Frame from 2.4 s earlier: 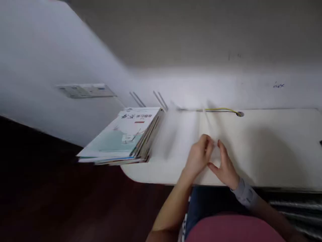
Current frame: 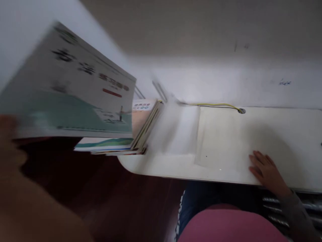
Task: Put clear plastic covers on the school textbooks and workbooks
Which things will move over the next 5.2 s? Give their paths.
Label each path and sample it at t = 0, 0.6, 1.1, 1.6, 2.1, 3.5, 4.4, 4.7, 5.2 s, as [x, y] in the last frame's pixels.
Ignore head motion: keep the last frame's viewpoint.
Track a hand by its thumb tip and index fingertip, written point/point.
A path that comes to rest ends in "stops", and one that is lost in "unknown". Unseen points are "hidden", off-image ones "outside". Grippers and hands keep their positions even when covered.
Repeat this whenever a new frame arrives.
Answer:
white and green calligraphy workbook: [146, 125] [263, 137] [267, 140] [256, 129] [223, 144] [221, 140] [221, 139] [231, 138] [239, 139]
right hand: [252, 168]/[249, 158] [258, 168]/[257, 153] [272, 167]/[269, 156] [255, 159]/[252, 143] [218, 165]/[212, 156] [208, 166]/[204, 155] [223, 159]/[223, 161] [250, 161]/[247, 158] [268, 174]/[268, 159]

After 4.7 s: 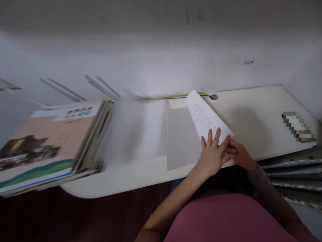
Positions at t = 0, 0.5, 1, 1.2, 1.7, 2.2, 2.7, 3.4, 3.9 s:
white and green calligraphy workbook: [195, 132] [202, 131] [203, 132] [205, 132] [207, 132] [209, 131] stops
left hand: [231, 157]/[229, 137] [240, 156]/[237, 141] [242, 155]/[239, 140] [247, 155]/[242, 139] [251, 159]/[244, 142] [254, 161]/[246, 142] [232, 147]/[229, 133] [239, 148]/[237, 135] [242, 146]/[240, 134]
right hand: [225, 147]/[222, 145] [243, 153]/[242, 139] [246, 149]/[245, 137] [248, 148]/[246, 136] [246, 150]/[247, 136] [246, 149]/[245, 137] [252, 144]/[256, 133] stops

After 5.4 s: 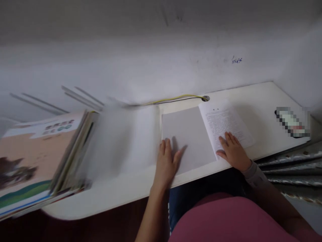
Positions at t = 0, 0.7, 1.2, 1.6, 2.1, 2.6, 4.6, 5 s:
white and green calligraphy workbook: [206, 132] [208, 131] [209, 131] [211, 131] stops
clear plastic book cover: [208, 132] [208, 132] [208, 132] [208, 132] [208, 132] [208, 132] [216, 133] [212, 132]
left hand: [179, 152]/[168, 140] [176, 153]/[168, 141] [179, 153]/[170, 141] [179, 153]/[170, 141] [180, 153]/[171, 142] [178, 151]/[172, 142] [191, 153]/[181, 141] [196, 150]/[184, 137]
right hand: [218, 152]/[221, 138] [218, 153]/[222, 138] [219, 152]/[224, 137] [221, 152]/[226, 137] [222, 151]/[227, 136] [217, 150]/[217, 139] [281, 147]/[291, 132] [229, 149]/[229, 137]

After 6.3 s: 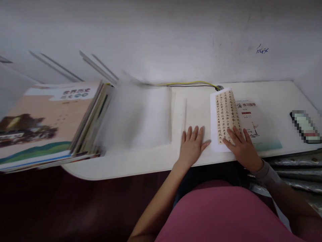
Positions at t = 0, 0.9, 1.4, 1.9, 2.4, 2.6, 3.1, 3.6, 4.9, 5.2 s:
white and green calligraphy workbook: [240, 124] [235, 125] [234, 125] [234, 127] [234, 128] [234, 127] [235, 128] [235, 129] [233, 128] [232, 128]
left hand: [208, 143]/[202, 128] [209, 143]/[201, 127] [208, 144]/[204, 132] [210, 145]/[203, 130] [209, 145]/[203, 130] [206, 143]/[203, 135] [197, 139]/[200, 139] [195, 140]/[199, 140] [220, 161]/[216, 145] [220, 162]/[215, 144]
right hand: [231, 146]/[223, 140] [226, 149]/[220, 142] [217, 108]/[215, 98] [214, 100]/[214, 98] [216, 99]/[215, 97] [216, 99]/[215, 97] [217, 100]/[215, 99] [216, 100]/[211, 98] [231, 124]/[230, 112] [229, 126]/[227, 114]

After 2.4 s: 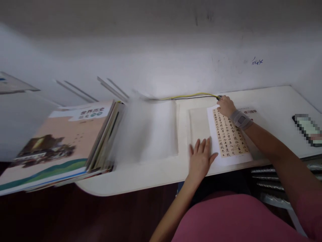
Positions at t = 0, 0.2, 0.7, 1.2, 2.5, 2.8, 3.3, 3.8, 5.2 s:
white and green calligraphy workbook: [238, 134] [239, 134] [239, 134] [240, 135] [237, 134] [236, 134] [234, 135] [231, 134] [229, 132]
left hand: [215, 153]/[209, 139] [212, 151]/[209, 143] [203, 148]/[206, 147] [201, 149]/[205, 149] [228, 170]/[222, 152] [228, 171]/[222, 152] [233, 169]/[221, 149] [230, 164]/[217, 147] [243, 152]/[226, 135]
right hand: [218, 107]/[218, 106] [219, 107]/[218, 106] [219, 108]/[218, 107] [219, 108]/[213, 107] [235, 131]/[233, 119] [233, 133]/[230, 121] [231, 136]/[227, 122] [228, 133]/[225, 120] [228, 131]/[226, 118]

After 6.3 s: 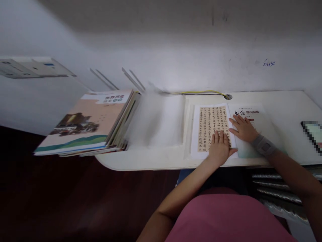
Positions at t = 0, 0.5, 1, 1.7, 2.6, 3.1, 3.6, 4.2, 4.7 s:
white and green calligraphy workbook: [231, 130] [232, 130] [232, 130] [232, 130] [238, 132] [239, 130] [238, 130] [240, 128] [240, 128]
left hand: [236, 150]/[225, 134] [209, 154]/[196, 141] [210, 161]/[196, 142] [188, 147]/[192, 142] [229, 120]/[228, 108] [256, 124]/[252, 115] [240, 130]/[228, 119] [246, 142]/[242, 126] unknown
right hand: [230, 130]/[230, 119] [208, 140]/[204, 127] [193, 138]/[187, 125] [193, 122]/[190, 116] [236, 143]/[235, 123] [257, 127]/[256, 116] [259, 131]/[257, 122] [263, 137]/[259, 127] [257, 126]/[255, 126]

